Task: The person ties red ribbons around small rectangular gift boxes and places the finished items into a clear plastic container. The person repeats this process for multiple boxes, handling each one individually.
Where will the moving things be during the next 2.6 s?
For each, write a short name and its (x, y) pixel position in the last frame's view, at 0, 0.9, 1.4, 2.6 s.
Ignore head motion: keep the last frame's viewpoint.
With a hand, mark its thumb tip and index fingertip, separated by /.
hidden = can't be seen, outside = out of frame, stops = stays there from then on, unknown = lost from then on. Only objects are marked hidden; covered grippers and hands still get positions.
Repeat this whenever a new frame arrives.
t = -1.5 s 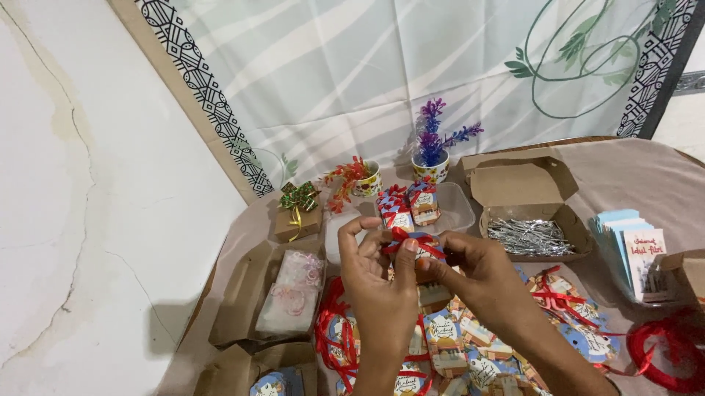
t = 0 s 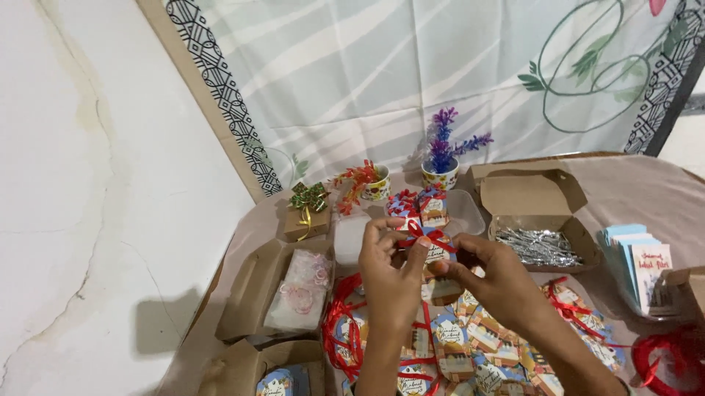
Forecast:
small printed gift tag with red ribbon bow: (432, 260) (471, 182) (463, 197) (463, 205)
left hand: (428, 246)/(405, 223) (410, 264)/(406, 259) (410, 263)/(407, 261) (410, 267)/(408, 266)
right hand: (439, 271)/(443, 274) (486, 194)/(492, 192) (481, 202)/(477, 192) (477, 205)/(474, 192)

